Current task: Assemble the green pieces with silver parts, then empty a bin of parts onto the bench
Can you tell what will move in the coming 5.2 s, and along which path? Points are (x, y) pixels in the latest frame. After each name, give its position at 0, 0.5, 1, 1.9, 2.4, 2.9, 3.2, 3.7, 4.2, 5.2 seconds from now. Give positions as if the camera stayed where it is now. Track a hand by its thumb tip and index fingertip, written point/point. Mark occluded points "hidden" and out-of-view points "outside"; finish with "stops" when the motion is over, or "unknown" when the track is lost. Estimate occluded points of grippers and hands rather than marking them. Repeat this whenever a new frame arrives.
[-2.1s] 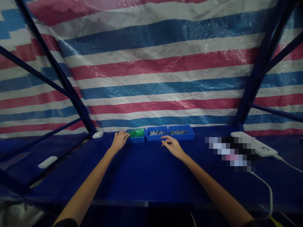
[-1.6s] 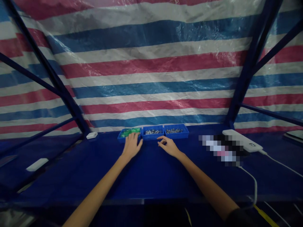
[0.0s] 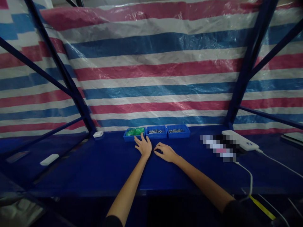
small blue plastic bin: (178, 131) (178, 131) (178, 131) (178, 131) (178, 131) (178, 131) (179, 130) (180, 133) (188, 155) (182, 144)
pile of small silver parts: (176, 131) (176, 131) (176, 131) (176, 131) (176, 131) (176, 131) (178, 130) (179, 133) (189, 158) (182, 146)
left hand: (147, 136)/(142, 133) (149, 136)/(143, 131) (146, 138)/(139, 134) (159, 140)/(160, 138) (167, 145)/(168, 139) (167, 144)/(167, 138) (158, 137)/(156, 132) (163, 143)/(165, 139) (184, 152)/(186, 145) (180, 142)/(180, 134)
right hand: (156, 152)/(154, 151) (159, 149)/(157, 147) (163, 148)/(160, 147) (165, 148)/(161, 146) (164, 150)/(159, 148) (162, 150)/(158, 149) (171, 137)/(169, 131) (178, 142)/(175, 135) (199, 153)/(198, 146) (190, 149)/(189, 140)

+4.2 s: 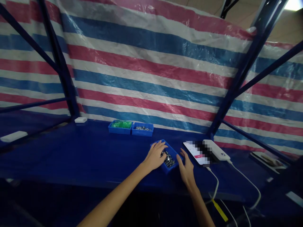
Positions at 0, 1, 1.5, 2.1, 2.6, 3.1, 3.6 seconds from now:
small blue plastic bin: (167, 156) (165, 145) (164, 145) (166, 143) (167, 143) stops
pile of small silver parts: (168, 160) (164, 147) (163, 147) (166, 146) stops
left hand: (164, 153)/(168, 146) (163, 142)/(164, 135) (162, 143)/(164, 136) (165, 144)/(165, 137) stops
right hand: (177, 156)/(179, 149) (170, 150)/(171, 141) (166, 150)/(168, 141) (167, 149)/(169, 139) (169, 150)/(170, 139) stops

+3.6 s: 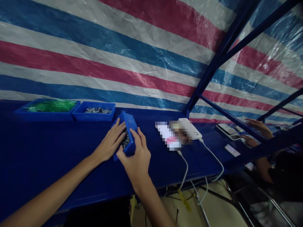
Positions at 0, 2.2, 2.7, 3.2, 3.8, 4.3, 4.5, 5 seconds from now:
small blue plastic bin: (127, 133) (125, 131) (120, 131) (119, 129) (135, 114) (132, 114) stops
pile of small silver parts: (125, 141) hidden hidden (115, 153) (115, 146) stops
right hand: (122, 148)/(131, 130) (114, 155)/(136, 129) (113, 154)/(131, 127) (122, 147)/(128, 125) (148, 110)/(154, 110) (136, 114)/(145, 110) (142, 117)/(155, 109) (177, 139)/(181, 130)

